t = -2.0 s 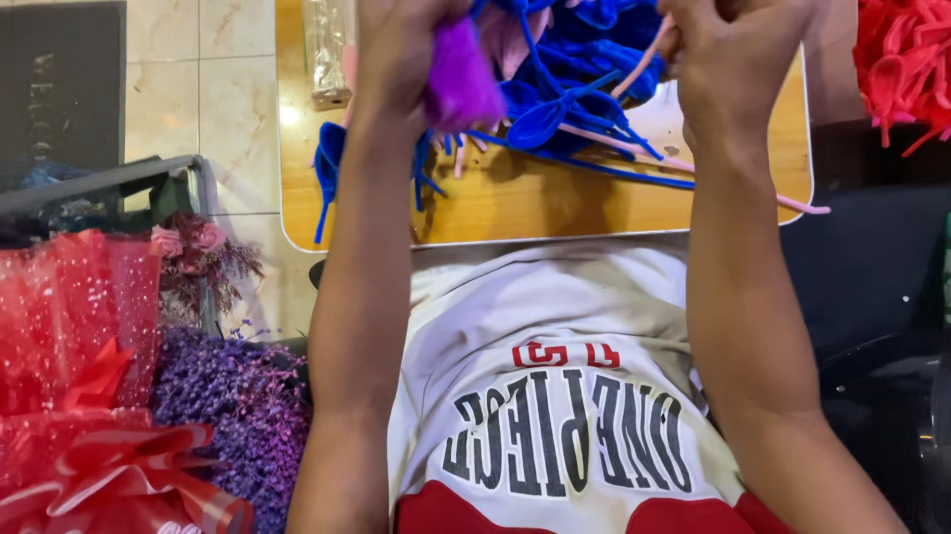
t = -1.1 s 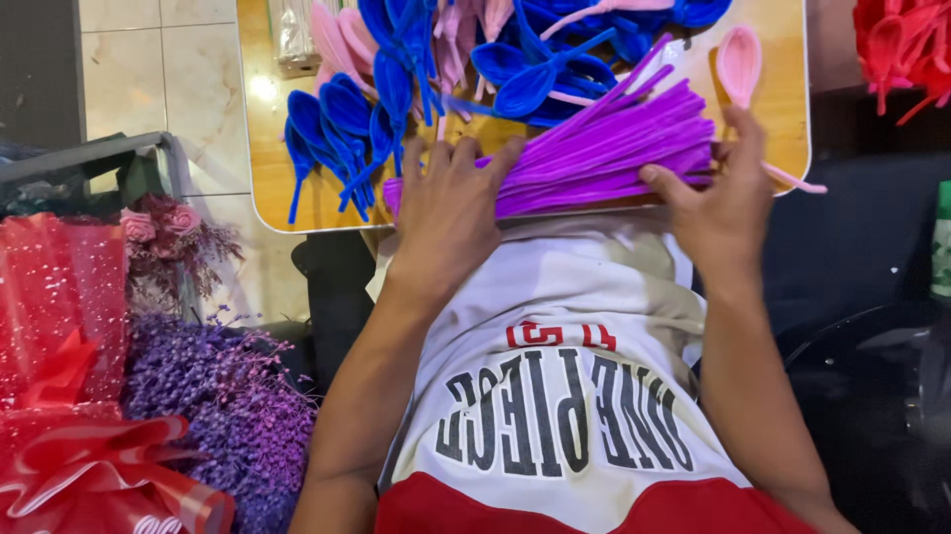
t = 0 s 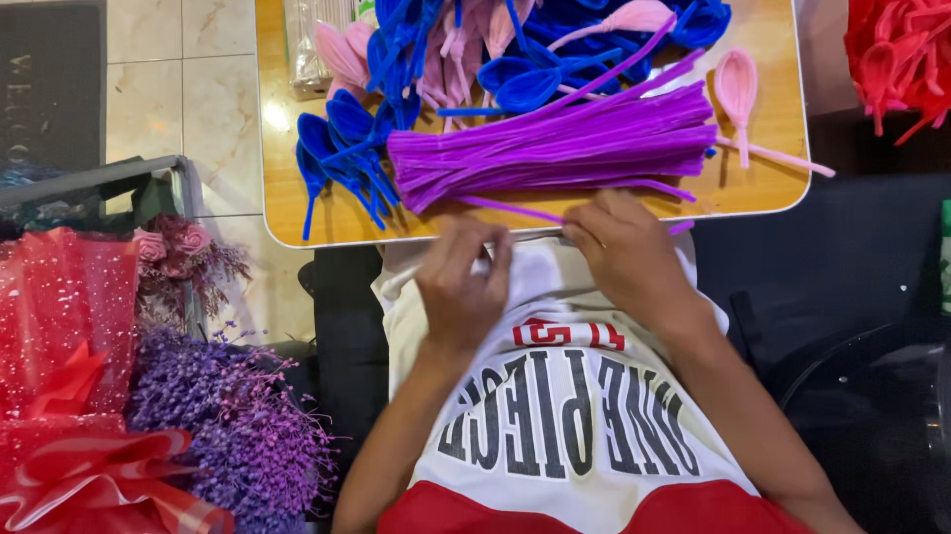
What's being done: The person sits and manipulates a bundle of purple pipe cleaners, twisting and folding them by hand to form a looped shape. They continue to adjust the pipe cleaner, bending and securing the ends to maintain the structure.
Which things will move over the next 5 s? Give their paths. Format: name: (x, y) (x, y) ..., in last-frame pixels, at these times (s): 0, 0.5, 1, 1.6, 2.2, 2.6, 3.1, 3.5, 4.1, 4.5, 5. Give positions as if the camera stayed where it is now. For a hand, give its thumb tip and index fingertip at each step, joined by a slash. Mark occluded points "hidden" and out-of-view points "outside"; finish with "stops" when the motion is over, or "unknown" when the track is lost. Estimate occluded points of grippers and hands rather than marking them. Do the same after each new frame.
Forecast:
purple pipe cleaner: (562, 220) (561, 270) (547, 275) (544, 253) (553, 225) (581, 294) (552, 281) (554, 280) (545, 279) (494, 235) (485, 243)
left hand: (508, 229)/(508, 230) (449, 234)/(461, 237) (390, 258)/(418, 257) (375, 251)/(385, 236) (392, 247)/(410, 237) (521, 252)/(523, 239) (547, 243)/(548, 236) (545, 246)/(546, 235) (538, 242)/(541, 244) (441, 206)/(451, 201) (429, 207)/(431, 199)
right hand: (565, 229)/(566, 223) (612, 285)/(603, 283) (667, 281)/(667, 291) (745, 223)/(741, 228) (740, 159)/(741, 174) (683, 187)/(681, 200) (558, 262)/(561, 251) (556, 256)/(559, 273) (564, 247)/(568, 283) (540, 252)/(534, 274) (540, 274)/(510, 292)

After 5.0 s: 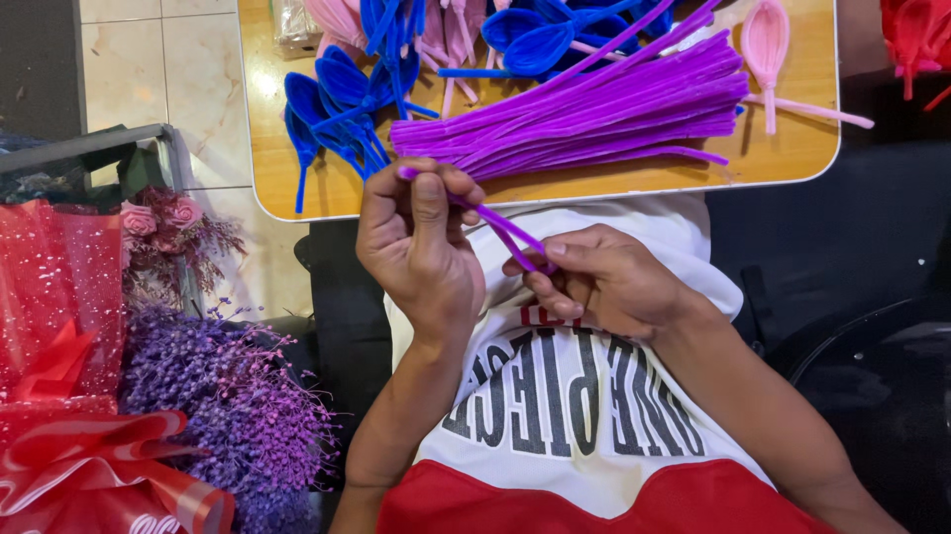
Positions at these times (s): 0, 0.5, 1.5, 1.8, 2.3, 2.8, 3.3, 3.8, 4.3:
purple pipe cleaner: (487, 217) (469, 214) (516, 180) (526, 192) (537, 231) (527, 238) (526, 234) (519, 218) (518, 211)
left hand: (426, 176)/(428, 167) (405, 171)/(407, 160) (521, 181)/(503, 168) (551, 201)/(552, 216) (552, 244)/(542, 263) (529, 229)/(530, 229) (507, 193)/(511, 193) (505, 184)/(501, 172) (493, 174)/(510, 161)
right hand: (546, 249)/(514, 269) (544, 261)/(525, 256) (548, 224)/(539, 244) (541, 237)/(538, 257) (549, 232)/(536, 203) (565, 214)/(560, 212) (533, 231)/(528, 241) (526, 234)/(515, 251) (527, 233)/(515, 255)

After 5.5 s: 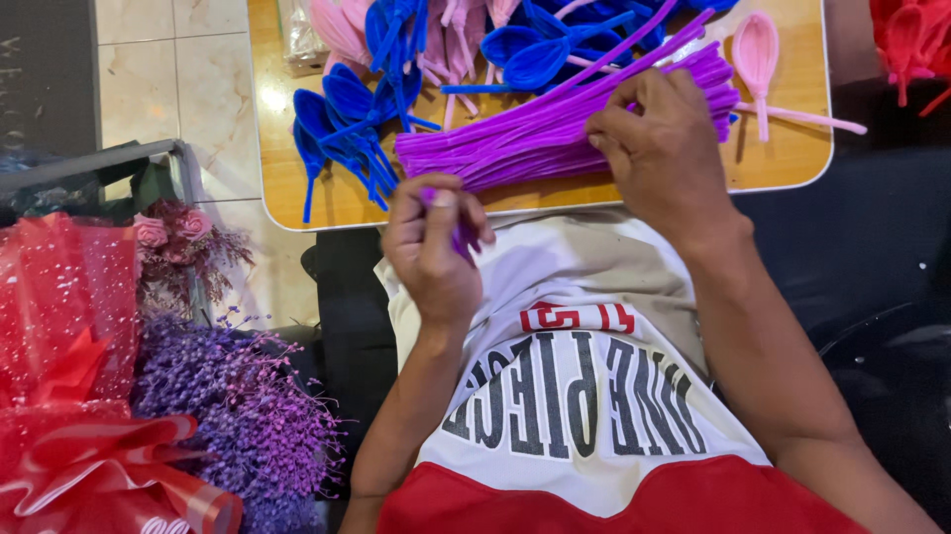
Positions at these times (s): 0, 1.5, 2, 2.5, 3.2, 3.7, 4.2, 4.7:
purple pipe cleaner: (452, 225) (383, 229) (396, 238) (488, 231) (485, 235) (455, 251) (452, 252) (481, 232)
purple pipe cleaner: hidden (480, 231) (552, 200) (550, 273) (540, 250) (497, 225) (491, 223) (496, 198)
left hand: (450, 195)/(460, 191) (358, 174)/(373, 164) (368, 185)/(385, 174) (521, 207)/(529, 209) (519, 205)/(528, 204) (459, 195)/(470, 189) (455, 194)/(466, 188) (521, 209)/(523, 221)
right hand: (593, 131)/(598, 126) (563, 274)/(551, 282) (673, 207)/(642, 182) (562, 222)/(558, 205) (550, 234)/(534, 236) (563, 260)/(533, 285) (555, 282)/(547, 276) (536, 265)/(532, 253)

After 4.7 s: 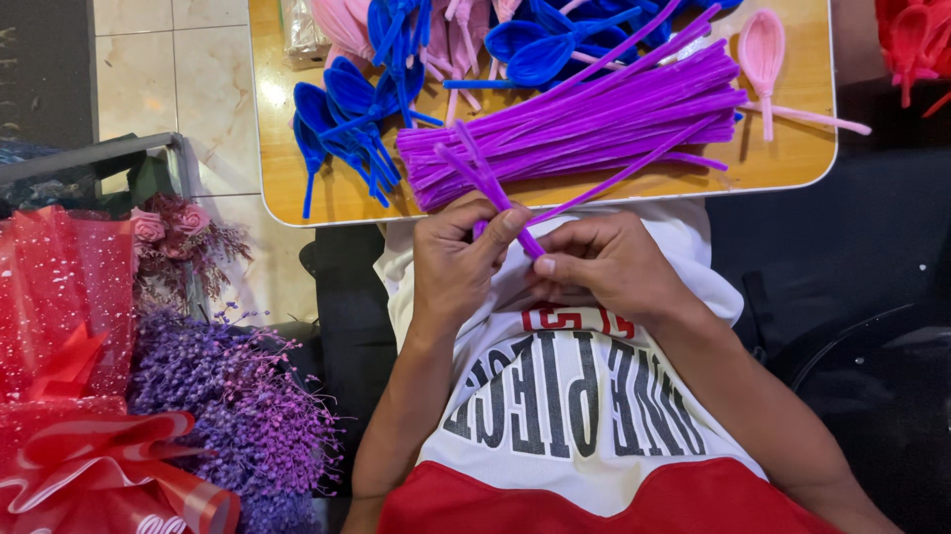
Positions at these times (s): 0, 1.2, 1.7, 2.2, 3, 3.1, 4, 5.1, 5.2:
purple pipe cleaner: (481, 230) (478, 240) (467, 238) (484, 266) (467, 230) (472, 224) (495, 231) (478, 237) (482, 238)
purple pipe cleaner: (496, 196) (526, 241) (520, 225) (524, 240) (525, 215) (511, 238) (541, 219) (494, 214) (500, 214)
purple pipe cleaner: (606, 184) (606, 184) (606, 184) (606, 184) (606, 184) (606, 184) (606, 184) (584, 199) (585, 198)
left hand: (522, 208)/(523, 220) (524, 217)/(529, 233) (505, 198)/(507, 191) (511, 202)/(517, 200) (456, 199)/(483, 152) (464, 207)/(474, 140) (492, 200)/(483, 175) (458, 195)/(450, 188) (462, 194)/(454, 188)
right hand: (536, 264)/(532, 252) (545, 247)/(545, 249) (522, 228)/(516, 250) (533, 238)/(531, 267) (539, 226)/(526, 237) (523, 246)/(511, 249) (545, 224)/(536, 223) (607, 193)/(597, 194) (599, 191)/(600, 193)

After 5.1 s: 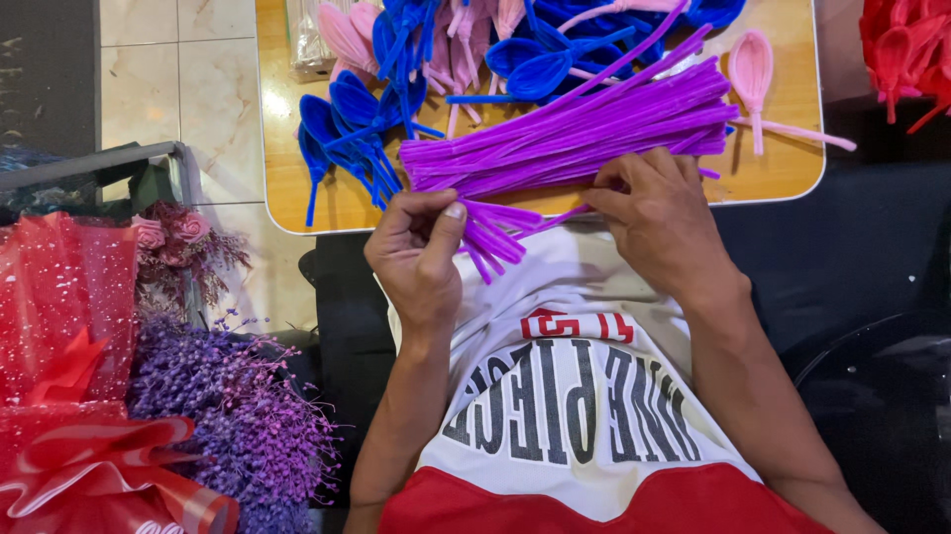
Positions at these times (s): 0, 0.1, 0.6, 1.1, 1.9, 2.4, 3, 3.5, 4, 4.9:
purple pipe cleaner: (478, 245) (483, 246) (477, 240) (540, 270) (503, 281) (508, 298) (547, 308) hidden hidden hidden
purple pipe cleaner: (495, 223) (500, 223) (491, 205) (557, 251) (518, 281) (520, 304) (556, 311) hidden hidden hidden
purple pipe cleaner: (582, 209) (583, 207) (528, 204) (503, 222) (528, 247) (555, 255) (584, 195) (606, 179) (616, 170) (595, 258)
left hand: (459, 204)/(452, 197) (463, 203)/(456, 197) (446, 200)/(435, 189) (510, 222)/(508, 199) (501, 223)/(515, 223) (532, 247)/(549, 262) (577, 269)/(586, 276) (562, 243)/(575, 273) (551, 229)/(573, 249) (555, 269)/(555, 301)
right hand: (604, 204)/(594, 204) (596, 202)/(598, 203) (577, 221)/(576, 222) (532, 239)/(537, 244) (576, 264)/(559, 270) (586, 224)/(565, 221) (591, 210)/(569, 233) (615, 197)/(596, 219) (621, 191)/(598, 205) (580, 283)/(547, 279)

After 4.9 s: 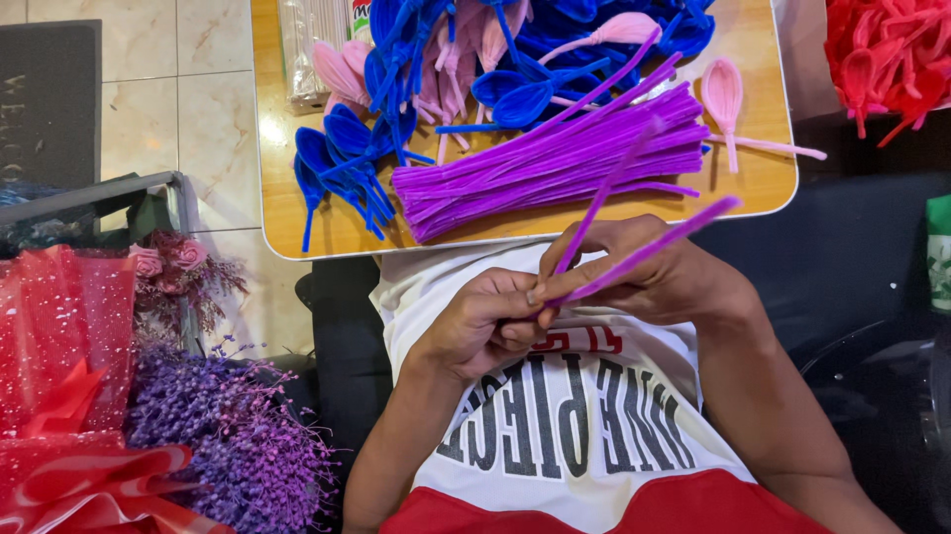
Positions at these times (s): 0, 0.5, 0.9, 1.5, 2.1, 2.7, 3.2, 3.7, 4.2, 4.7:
purple pipe cleaner: hidden hidden hidden hidden (511, 325) (527, 316) (512, 281) (507, 278) (529, 285) (516, 265)
purple pipe cleaner: hidden hidden hidden hidden (520, 323) (533, 312) (527, 278) (529, 276) (540, 285) (527, 266)
purple pipe cleaner: (578, 274) (569, 261) (553, 262) (546, 228) (541, 272) (536, 253) (512, 230) (518, 231) (519, 241) (511, 215)
left hand: (543, 285)/(545, 316) (549, 291)/(548, 314) (552, 281)/(546, 305) (537, 251)/(536, 247) (548, 286)/(542, 299) (553, 270)/(542, 271) (518, 239)/(518, 245) (519, 235)/(516, 244) (525, 249)/(523, 252) (521, 222)/(517, 238)
right hand: (566, 299)/(534, 296) (563, 294)/(552, 297) (557, 278)/(564, 280) (539, 240)/(553, 249) (541, 273)/(546, 278) (546, 257)/(541, 258) (548, 244)/(546, 243) (527, 256)/(520, 259) (540, 255)/(531, 263) (528, 237)/(537, 250)

